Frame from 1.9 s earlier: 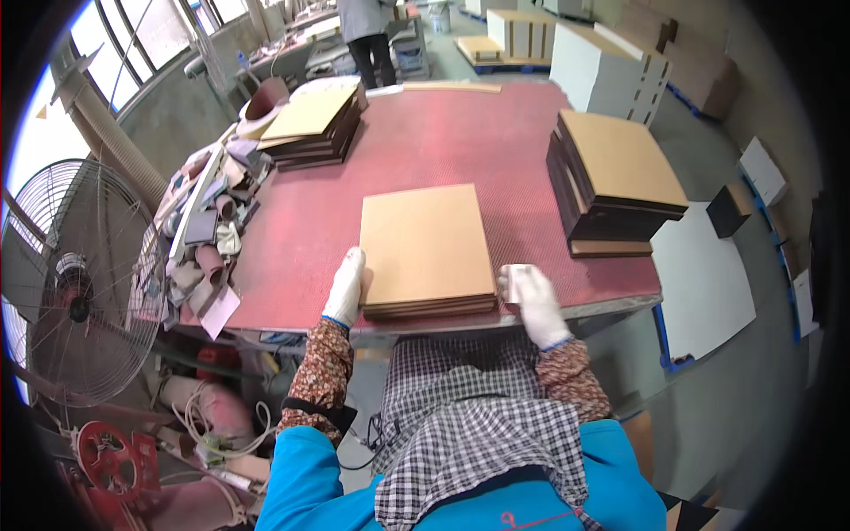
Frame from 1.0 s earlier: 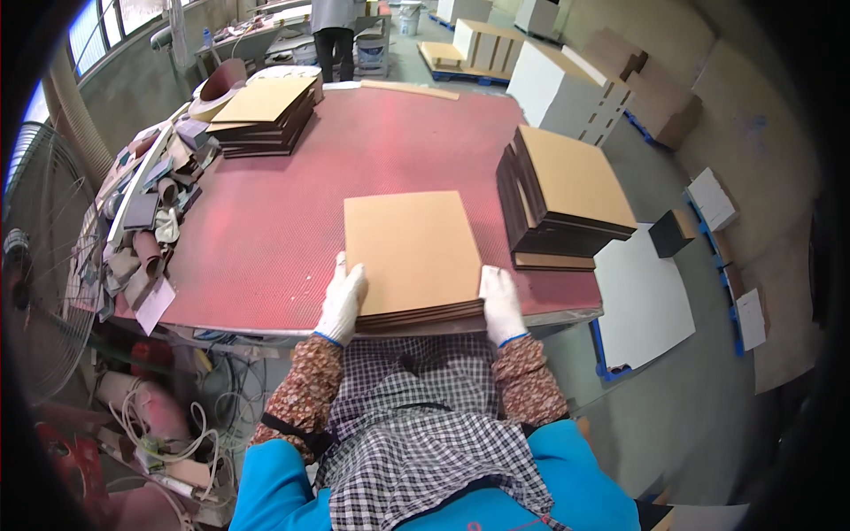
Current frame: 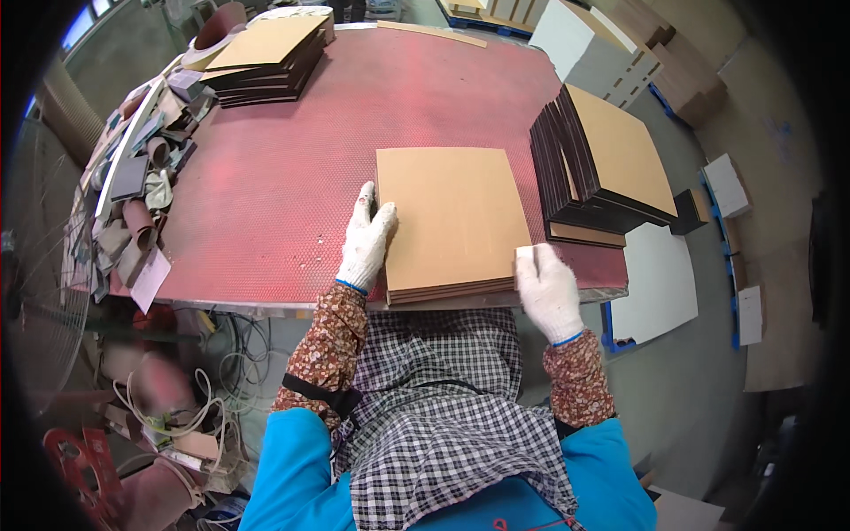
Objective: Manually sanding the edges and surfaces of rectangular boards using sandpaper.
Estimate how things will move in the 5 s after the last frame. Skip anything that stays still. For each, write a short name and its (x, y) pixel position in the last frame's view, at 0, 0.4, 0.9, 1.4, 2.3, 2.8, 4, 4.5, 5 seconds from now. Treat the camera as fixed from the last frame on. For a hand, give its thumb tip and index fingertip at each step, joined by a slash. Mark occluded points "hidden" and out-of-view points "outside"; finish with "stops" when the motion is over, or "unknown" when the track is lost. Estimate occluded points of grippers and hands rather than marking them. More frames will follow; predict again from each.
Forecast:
white sanding block: (525, 260) (508, 267) (498, 224) (484, 168) (484, 267) (466, 175) (459, 269) (447, 171) (455, 237)
right hand: (524, 252)/(529, 258) (505, 272)/(512, 269) (496, 234)/(502, 226) (481, 164)/(494, 171) (481, 268)/(488, 273) (465, 171)/(479, 180) (456, 271)/(464, 275) (440, 175)/(456, 178) (452, 237)/(466, 246)

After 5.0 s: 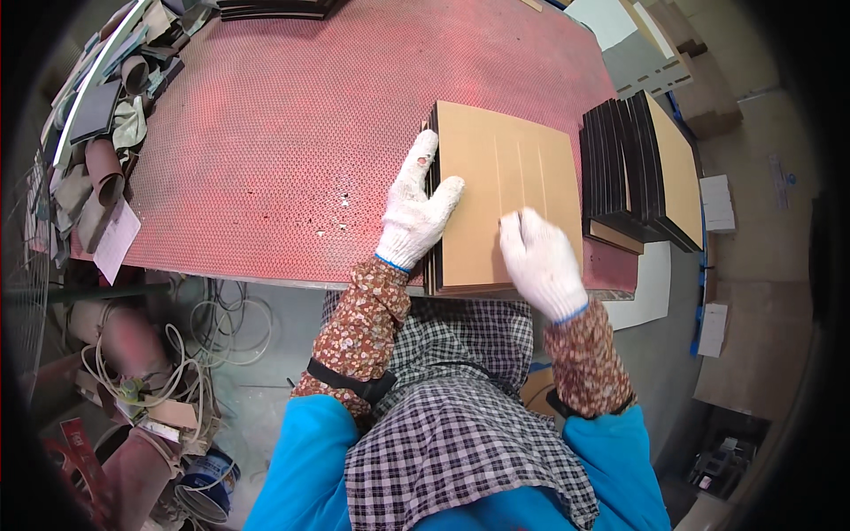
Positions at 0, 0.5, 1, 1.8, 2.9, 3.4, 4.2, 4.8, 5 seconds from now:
white sanding block: (507, 220) (566, 238) (491, 233) (545, 259) (536, 158) (534, 268) (516, 146) (525, 257) (509, 259)
tan grooved board: (507, 195) (500, 199) (410, 174) (276, 177) stops
tan grooved board: hidden hidden (551, 201) (506, 207) (505, 202) (503, 202) (499, 202) (505, 198) (506, 195)
left hand: (457, 181)/(426, 136) (447, 218)/(433, 188) (313, 182)/(313, 166) (449, 185)/(412, 148) (452, 192)/(418, 150) unknown
right hand: (508, 221)/(514, 230) (571, 234)/(572, 238) (495, 229)/(493, 232) (544, 263)/(547, 264) (538, 155)/(543, 164) (537, 272)/(538, 275) (520, 146)/(525, 157) (521, 260)/(528, 265) (509, 261)/(512, 265)

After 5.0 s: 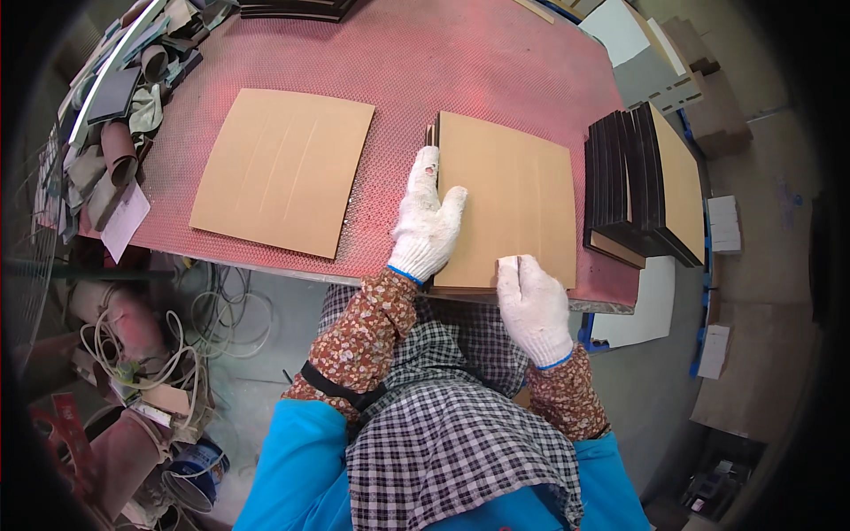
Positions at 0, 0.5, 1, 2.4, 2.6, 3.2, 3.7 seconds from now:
white sanding block: (506, 264) (498, 177) (501, 192) (329, 215) (316, 214) (537, 279) (534, 254)
tan grooved board: (506, 200) (496, 207) (499, 202) (289, 167) stops
left hand: (456, 192)/(430, 154) (455, 199)/(426, 158) (457, 195)/(427, 156) (228, 177)/(206, 171) (224, 170)/(204, 165) (443, 189)/(418, 150) (440, 204)/(418, 164)
right hand: (506, 265)/(510, 270) (493, 179)/(504, 190) (500, 191)/(508, 203) (330, 219)/(333, 212) (322, 227)/(326, 212) (539, 283)/(541, 275) (535, 260)/(538, 258)

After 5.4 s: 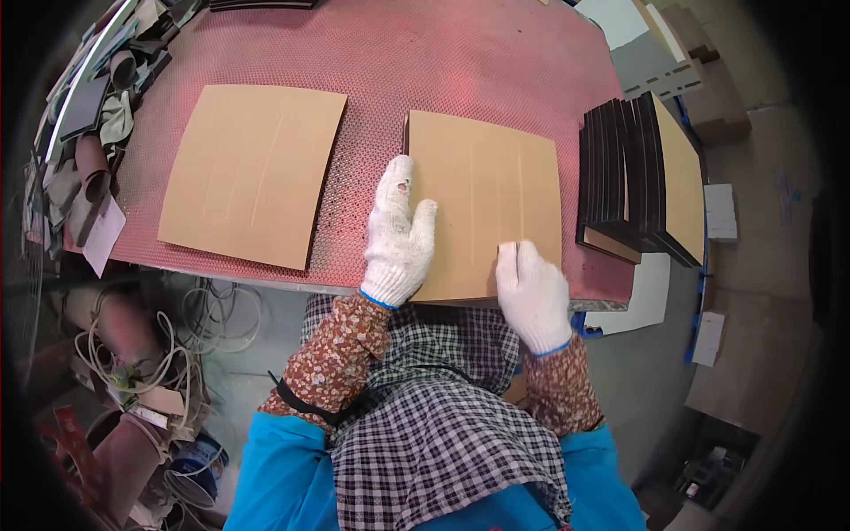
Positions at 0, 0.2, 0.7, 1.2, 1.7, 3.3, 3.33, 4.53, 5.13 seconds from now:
white sanding block: (506, 250) (503, 177) (508, 209) (486, 267) (481, 146) (359, 234) (343, 235) (521, 275) (519, 218)
tan grooved board: (485, 207) (482, 208) (486, 205) (487, 202) (481, 204) (276, 173) (270, 172) (249, 171) (249, 171)
left hand: (425, 205)/(401, 162) (425, 208)/(402, 164) (427, 203)/(403, 162) (428, 200)/(405, 159) (429, 204)/(406, 162) (221, 197)/(207, 192) (208, 199)/(195, 195) (421, 201)/(392, 156) (421, 214)/(403, 166)
right hand: (504, 249)/(512, 254) (500, 182)/(510, 189) (504, 213)/(511, 216) (484, 276)/(488, 271) (480, 154)/(489, 160) (372, 223)/(374, 233) (348, 223)/(352, 230) (521, 279)/(526, 275) (517, 224)/(523, 228)

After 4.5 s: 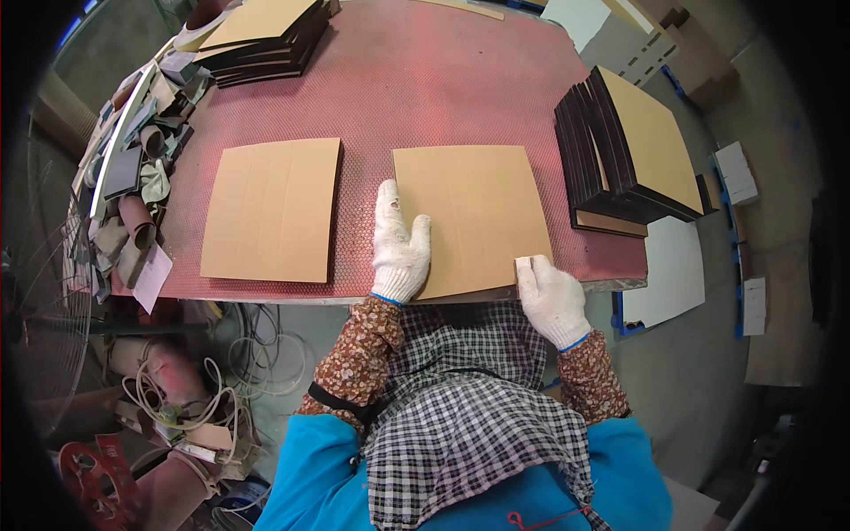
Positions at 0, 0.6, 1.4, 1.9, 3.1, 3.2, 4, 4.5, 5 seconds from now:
white sanding block: (523, 267) (511, 216) (522, 269) (499, 247) (484, 270) (482, 262) (474, 224) (540, 249) (504, 244)
tan grooved board: (471, 219) (468, 219) (469, 216) (467, 212) (471, 212) (471, 212) (470, 211) (474, 218) (423, 214)
right hand: (523, 270)/(529, 266) (509, 222)/(519, 225) (521, 268)/(531, 273) (496, 252)/(506, 252) (481, 273)/(488, 278) (476, 273)/(487, 271) (468, 230)/(483, 235) (544, 241)/(552, 241) (510, 233)/(502, 243)

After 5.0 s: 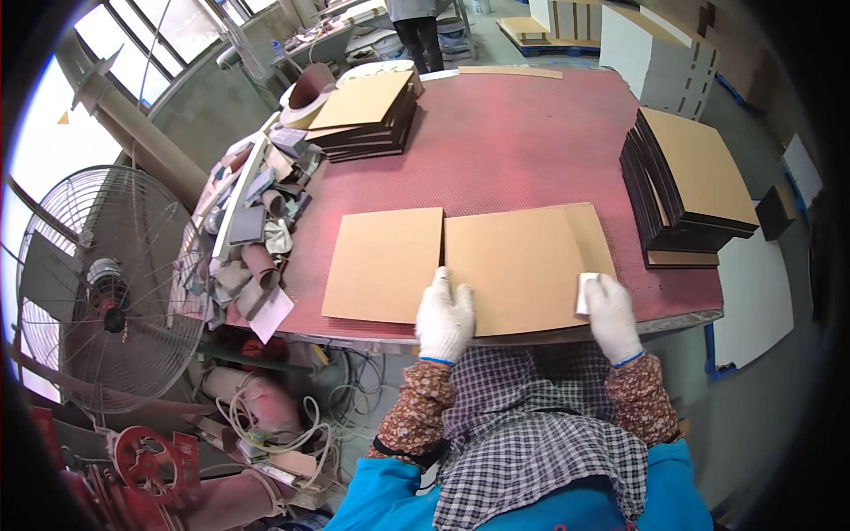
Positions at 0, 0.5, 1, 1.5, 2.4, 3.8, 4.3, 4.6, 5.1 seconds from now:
white sanding block: (586, 291) (427, 316) (424, 308) (405, 337) (621, 312) (595, 228) (609, 317) (601, 311) (577, 229)
tan grooved board: (515, 269) (392, 271) stops
tan grooved board: (594, 239) (594, 239) (594, 239) (594, 239) (560, 272) (569, 269) stops
left hand: (464, 286)/(440, 270) (347, 291)/(341, 289) (345, 284)/(339, 281) (341, 280)/(323, 274) (521, 273)/(495, 246) (537, 278)/(520, 247) unknown
right hand: (589, 280)/(585, 291) (428, 316)/(428, 309) (424, 314)/(423, 302) (409, 346)/(406, 335) (623, 306)/(620, 316) (597, 231)/(603, 232) (609, 316)/(616, 320) (600, 312)/(609, 315) (579, 235)/(584, 230)

